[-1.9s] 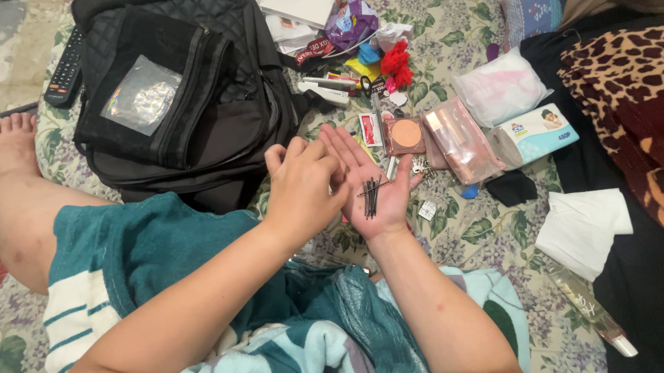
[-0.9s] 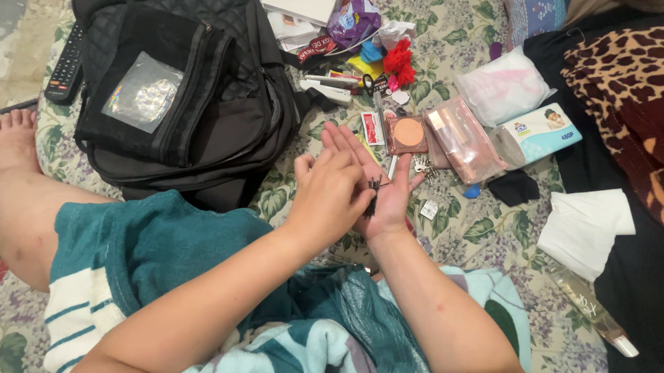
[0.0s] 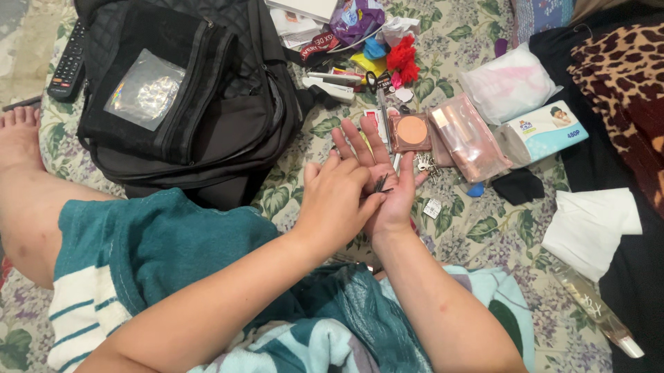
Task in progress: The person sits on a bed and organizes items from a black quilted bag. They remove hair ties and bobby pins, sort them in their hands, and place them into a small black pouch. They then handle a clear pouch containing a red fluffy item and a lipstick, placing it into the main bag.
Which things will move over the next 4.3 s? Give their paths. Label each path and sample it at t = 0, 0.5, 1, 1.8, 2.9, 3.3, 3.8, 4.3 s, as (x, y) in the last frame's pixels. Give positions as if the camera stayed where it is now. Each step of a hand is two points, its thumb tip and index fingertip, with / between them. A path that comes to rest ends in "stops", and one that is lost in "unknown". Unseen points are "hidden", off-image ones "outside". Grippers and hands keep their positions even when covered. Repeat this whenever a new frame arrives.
bunch of black bobby pins: (379, 185) (380, 182) (376, 186) (345, 161) (294, 161) (319, 199) (319, 222) hidden
left hand: (384, 200)/(374, 183) (375, 196)/(373, 185) (374, 200)/(364, 198) (344, 170)/(339, 163) (299, 170)/(291, 172) (317, 218)/(321, 199) (315, 220)/(317, 209) (317, 219)/(320, 212)
right hand: (415, 150)/(363, 120) (415, 154)/(362, 138) (402, 156)/(357, 152) (362, 148)/(329, 160) (306, 148)/(302, 166) (338, 184)/(328, 206) (329, 209)/(318, 224) (320, 220)/(320, 217)

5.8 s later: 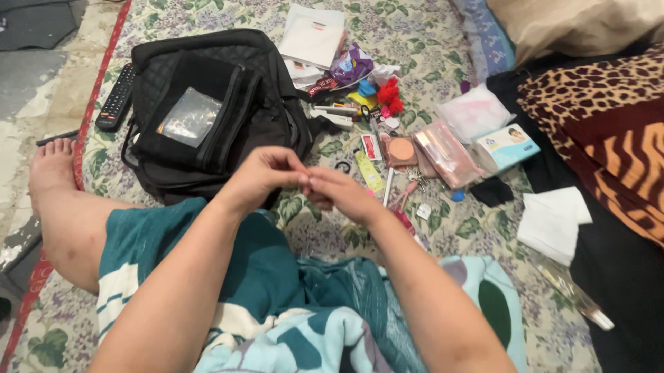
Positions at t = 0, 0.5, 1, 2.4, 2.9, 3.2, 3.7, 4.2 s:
bunch of black bobby pins: hidden (331, 167) (344, 156) hidden hidden hidden hidden hidden
black mesh zip pouch with clear window: (199, 112) (202, 103) (253, 102) (309, 182) (306, 191) (301, 188) (307, 190) (311, 189)
left hand: (303, 177)/(303, 176) (255, 138)/(229, 109) (255, 136)/(258, 117) (337, 145)/(338, 131) (343, 151)/(348, 142) (350, 151)/(348, 146) (354, 166)/(357, 160) (351, 171)/(361, 162)
right hand: (311, 180)/(306, 187) (333, 172)/(332, 183) (345, 161)/(342, 169) (370, 149)/(369, 152) (373, 158)/(364, 161) (371, 162)/(361, 163) (372, 160)/(370, 166) (376, 161)/(374, 169)

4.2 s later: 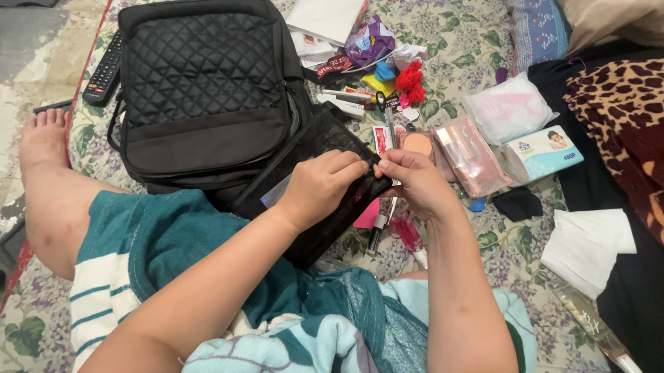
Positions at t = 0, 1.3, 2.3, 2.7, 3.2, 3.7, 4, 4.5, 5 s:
black mesh zip pouch with clear window: (311, 189) (334, 198) (334, 191) (335, 191) (335, 199) stops
left hand: (351, 178)/(363, 170) (343, 227)/(343, 207) (329, 181)/(330, 181) (326, 179)/(327, 185) (326, 182)/(326, 172) (333, 196)/(327, 157) (333, 197)/(335, 163) (333, 199)/(335, 165) (343, 209)/(343, 167)
right hand: (383, 163)/(381, 172) (392, 170)/(392, 179) (346, 176)/(351, 176) (344, 183)/(350, 175) (356, 178)/(353, 165) (362, 179)/(359, 166) (362, 181)/(353, 168) (366, 177)/(355, 163) (360, 236)/(357, 225)

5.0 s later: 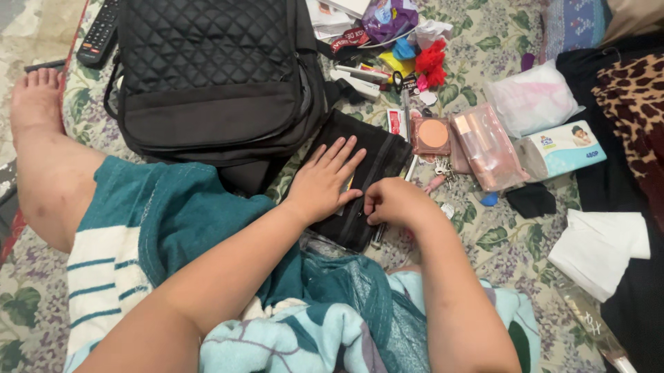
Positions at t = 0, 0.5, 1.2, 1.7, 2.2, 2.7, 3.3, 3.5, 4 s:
black mesh zip pouch with clear window: (350, 180) (345, 181) (335, 186) (335, 186) (345, 175) (345, 154) (346, 170) stops
thin black hair tie: (397, 80) (397, 80) (399, 73) hidden hidden hidden hidden (365, 166) (363, 140)
left hand: (359, 194)/(362, 150) (359, 199)/(357, 150) (381, 101)/(395, 90) (405, 98)/(407, 96) (346, 229)/(353, 227) (312, 192)/(317, 187) (340, 214)/(342, 209) (358, 175)/(359, 168) (356, 141)/(350, 135)
right hand: (374, 222)/(371, 210) (400, 140)/(398, 117) (446, 136)/(444, 124) (425, 170)/(423, 168) (410, 213)/(416, 200) (418, 179)/(417, 169) (395, 163)/(399, 157) (396, 146)/(398, 144) (375, 136)/(369, 135)

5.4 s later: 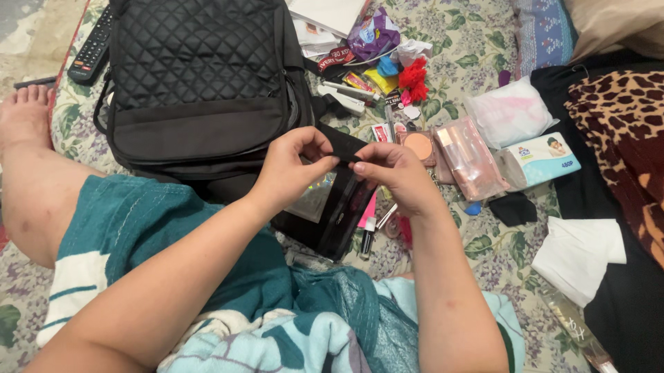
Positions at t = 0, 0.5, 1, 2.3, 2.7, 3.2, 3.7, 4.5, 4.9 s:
left hand: (338, 162)/(328, 155) (347, 200)/(331, 190) (330, 176)/(323, 177) (332, 197)/(342, 163) (333, 198)/(346, 166) (348, 216)/(350, 166) (346, 219)/(354, 173) (346, 229)/(339, 205) (356, 235)/(355, 181)
right hand: (359, 168)/(358, 162) (376, 173)/(380, 164) (354, 180)/(353, 173) (347, 226)/(351, 213) (336, 223)/(341, 218) (371, 160)/(380, 160) (377, 147)/(385, 145) (364, 236)/(381, 206) (399, 208)/(405, 197)

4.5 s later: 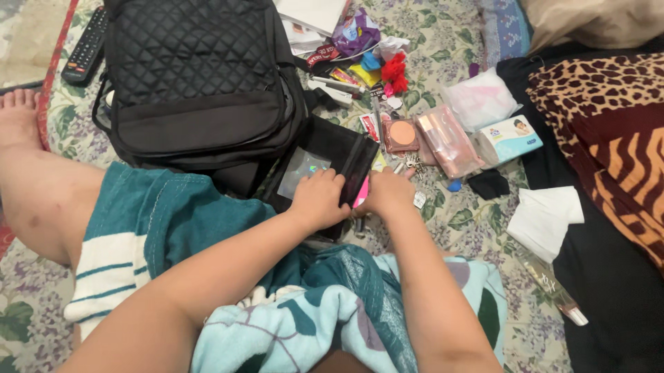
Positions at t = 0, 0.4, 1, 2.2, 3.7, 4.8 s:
clear pink cosmetics pouch: (448, 142) (448, 142) (435, 132) (348, 134) (340, 140) (353, 143)
left hand: (345, 209)/(337, 187) (354, 213)/(351, 163) (352, 184)/(340, 149) (346, 142)/(347, 144) (345, 160)/(318, 141) (349, 159)/(332, 132)
right hand: (361, 215)/(375, 186) (391, 188)/(395, 178) (427, 146)/(441, 137) (377, 135)/(380, 132) (351, 141)/(356, 134) (355, 146)/(361, 143)

